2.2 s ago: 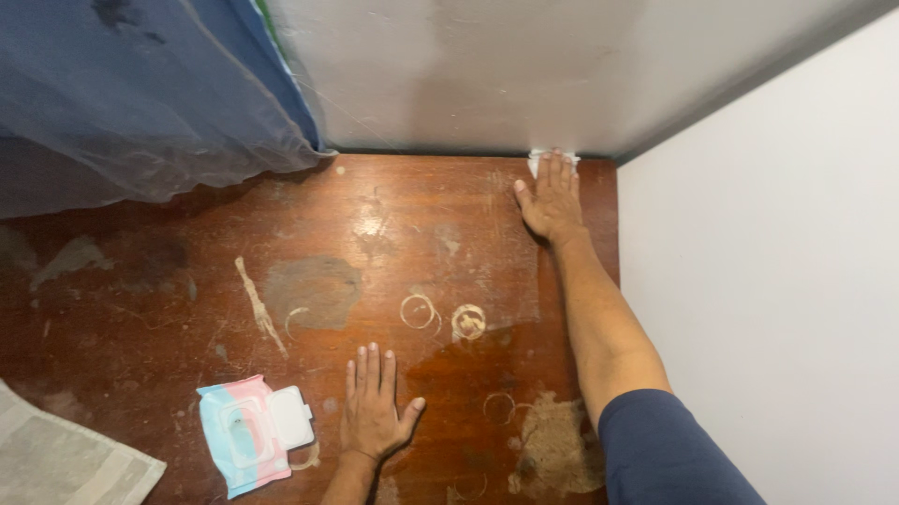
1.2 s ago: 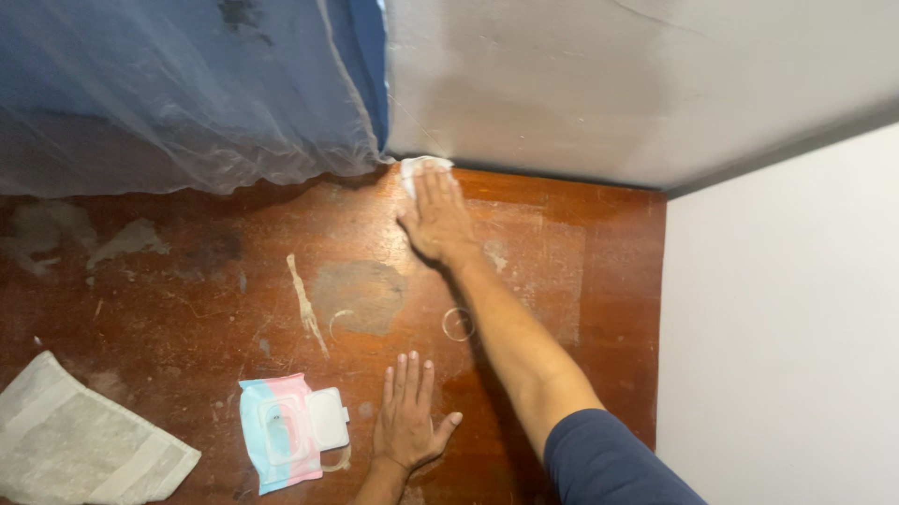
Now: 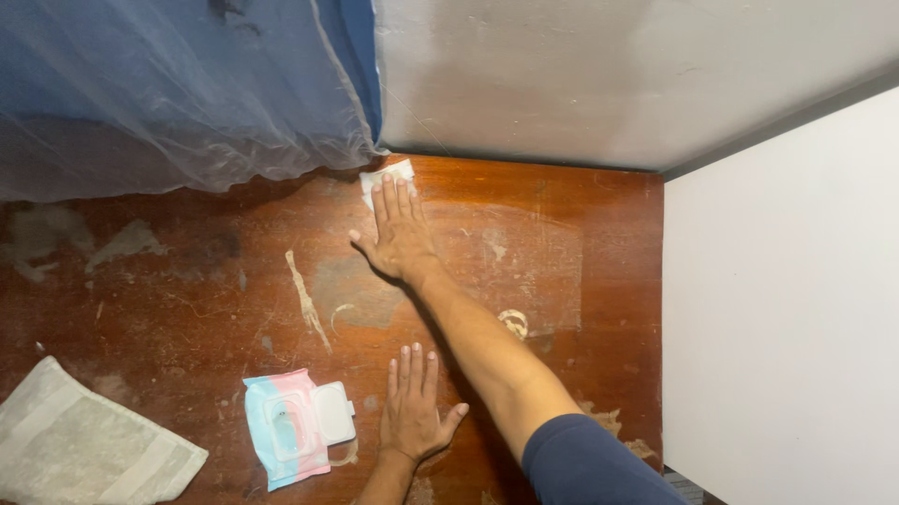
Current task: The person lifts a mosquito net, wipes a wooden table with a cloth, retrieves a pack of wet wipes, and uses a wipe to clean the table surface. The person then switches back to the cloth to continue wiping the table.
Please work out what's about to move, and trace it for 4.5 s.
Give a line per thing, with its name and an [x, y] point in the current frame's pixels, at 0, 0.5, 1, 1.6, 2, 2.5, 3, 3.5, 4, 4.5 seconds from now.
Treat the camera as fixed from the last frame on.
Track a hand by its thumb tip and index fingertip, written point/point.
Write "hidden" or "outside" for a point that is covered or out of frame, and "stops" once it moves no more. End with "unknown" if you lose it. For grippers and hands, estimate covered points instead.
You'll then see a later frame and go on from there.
white wet wipe: [388, 182] [617, 233] [475, 212] [496, 247] [617, 265] [366, 262] [565, 284] [545, 337] [483, 349] [506, 329]
pink and blue wet wipes pack: [289, 428] [289, 428] [289, 428] [289, 428] [289, 428] [289, 428] [289, 428] [285, 431] [255, 430] [252, 426]
left hand: [464, 403]/[427, 352] [463, 403]/[428, 354] [468, 404]/[430, 354] [466, 404]/[429, 355] [467, 404]/[430, 354] [460, 403]/[430, 354] [461, 413]/[428, 360] [379, 450]/[368, 411] [367, 455]/[359, 419] [387, 470]/[373, 431]
right hand: [354, 233]/[380, 183] [580, 256]/[609, 224] [430, 242]/[468, 211] [477, 283]/[495, 245] [567, 274]/[605, 256] [335, 307]/[360, 258] [533, 315]/[554, 279] [538, 354]/[536, 335] [519, 343]/[526, 332] [519, 337]/[530, 325]

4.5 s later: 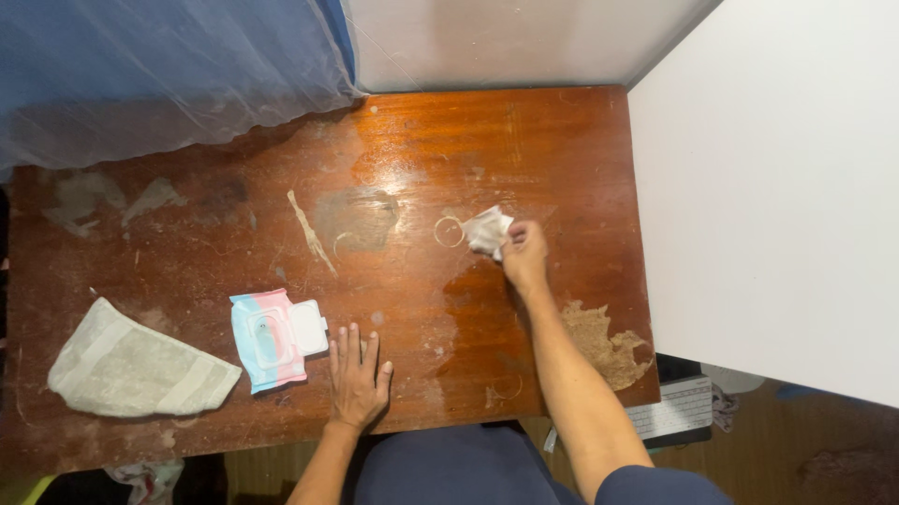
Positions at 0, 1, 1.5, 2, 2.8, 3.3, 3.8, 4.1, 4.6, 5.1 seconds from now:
white wet wipe: [489, 231] [526, 205] [376, 184] [519, 168] [463, 211] [470, 223] [446, 240] [519, 246] [344, 296] [519, 244]
left hand: [389, 363]/[372, 332] [394, 362]/[369, 324] [398, 358]/[369, 320] [395, 360]/[367, 321] [395, 361]/[365, 321] [395, 361]/[364, 319] [391, 363]/[360, 318] [376, 383]/[352, 334] [316, 425]/[292, 378] [289, 434]/[263, 390]
right hand: [502, 237]/[512, 224] [503, 233]/[521, 197] [346, 219]/[373, 180] [486, 192]/[508, 159] [438, 241]/[458, 202] [431, 245]/[463, 214] [423, 271]/[444, 234] [479, 258]/[513, 233] [323, 335]/[341, 288] [479, 251]/[513, 229]

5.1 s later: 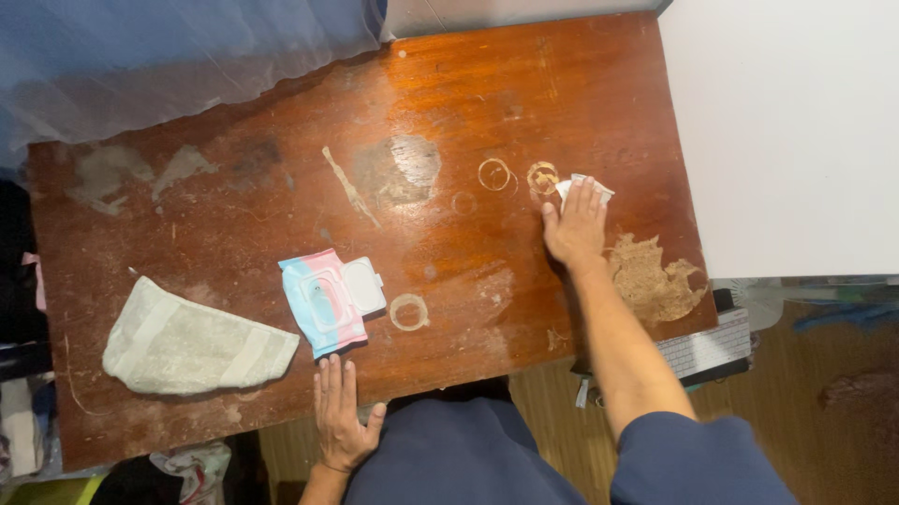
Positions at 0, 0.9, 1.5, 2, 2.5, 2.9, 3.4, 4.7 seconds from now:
white wet wipe: [584, 194] [595, 227] [480, 292] [501, 288] [550, 312] [609, 296] [480, 348] [688, 293]
right hand: [544, 205]/[575, 180] [551, 241]/[584, 213] [458, 335]/[473, 291] [467, 325]/[495, 284] [526, 349]/[545, 307] [565, 312]/[598, 287] [458, 391]/[478, 343] [651, 294]/[686, 280]

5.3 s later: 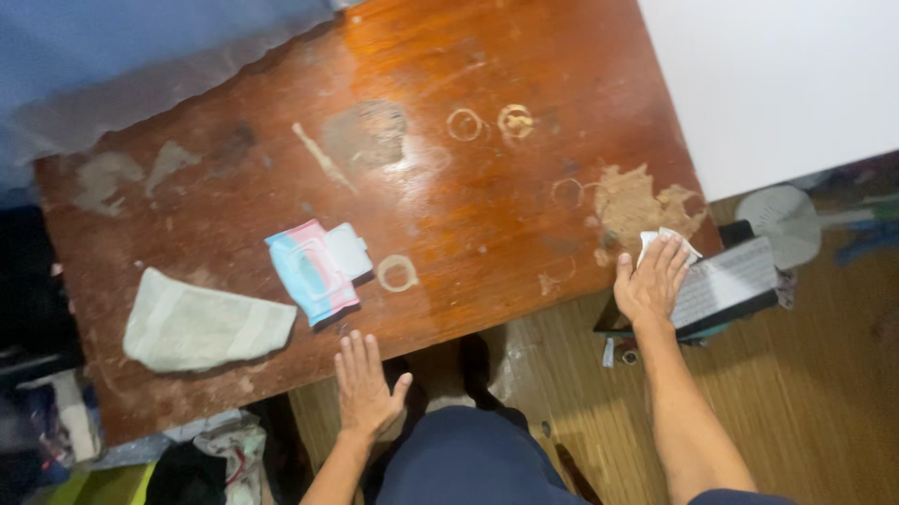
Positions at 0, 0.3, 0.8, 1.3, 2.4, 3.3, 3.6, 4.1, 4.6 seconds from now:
white wet wipe: [669, 248] [611, 258] [514, 286] [511, 293] [510, 284] [496, 269] [394, 279] [338, 267] [327, 269]
pink and blue wet wipes pack: [313, 272] [313, 272] [274, 283] [289, 273] [633, 237] [658, 227] stops
pale gray-green cloth: [201, 325] [201, 325] [201, 325] [201, 325] [201, 325] [161, 304] [97, 337] [163, 332] [134, 353]
left hand: [408, 375]/[365, 336] [406, 370]/[367, 328] [345, 272]/[315, 234] [297, 277]/[242, 255] [604, 238]/[591, 213] [191, 337]/[173, 314] [131, 367]/[98, 345] [166, 365]/[143, 336] [150, 395]/[116, 370]
right hand: [623, 258]/[667, 236] [566, 274]/[609, 246] [471, 305]/[511, 272] [467, 311]/[507, 278] [482, 320]/[505, 281] [457, 291]/[489, 256] [366, 310]/[391, 268] [316, 300]/[333, 256] [310, 305]/[324, 262]

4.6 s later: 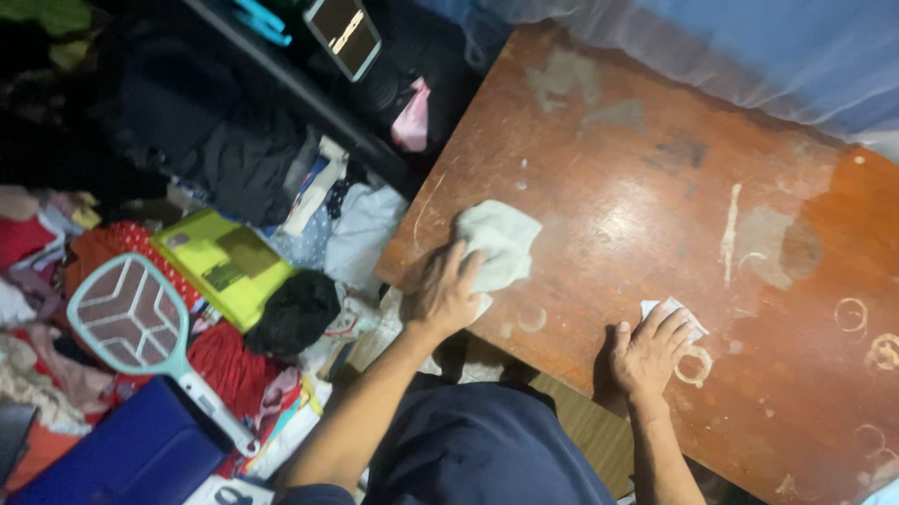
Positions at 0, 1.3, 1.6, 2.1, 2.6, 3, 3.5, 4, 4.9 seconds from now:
white wet wipe: [673, 318] [641, 291] [509, 220] [770, 396] [643, 304] [824, 413] [555, 237] [674, 368] [702, 426]
pale gray-green cloth: [494, 245] [437, 89] stops
left hand: [480, 290]/[484, 253] [395, 209]/[391, 188] [402, 294]/[374, 263] [412, 298]/[374, 262] [413, 305]/[374, 269] [416, 301]/[380, 263] [407, 304]/[377, 262] [408, 302]/[379, 256] [409, 300]/[378, 254]
right hand: [622, 325]/[667, 305] [578, 303]/[625, 281] [464, 258]/[502, 213] [720, 394]/[758, 380] [604, 324]/[643, 297] [776, 395]/[816, 392] [509, 256]/[547, 233] [632, 368]/[677, 356] [662, 421]/[700, 412]

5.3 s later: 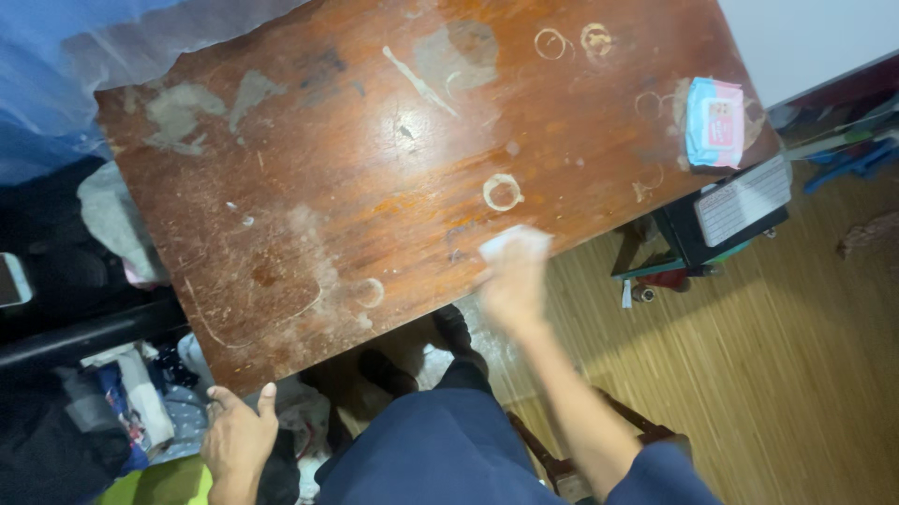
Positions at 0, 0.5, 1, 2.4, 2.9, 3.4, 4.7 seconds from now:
white wet wipe: [514, 245] [558, 235] [434, 240] [348, 304] [376, 316] [392, 289] [243, 352]
left hand: [270, 387]/[206, 390] [266, 390]/[208, 389] [260, 390]/[206, 390] [367, 338]/[335, 303] [400, 343]/[359, 306] [424, 309]/[371, 287] [289, 347]/[228, 347]
right hand: [485, 275]/[502, 249] [530, 263]/[551, 225] [395, 279]/[414, 242] [408, 273]/[414, 257] [498, 263]/[502, 237] [488, 267]/[509, 226] [497, 259]/[514, 218]

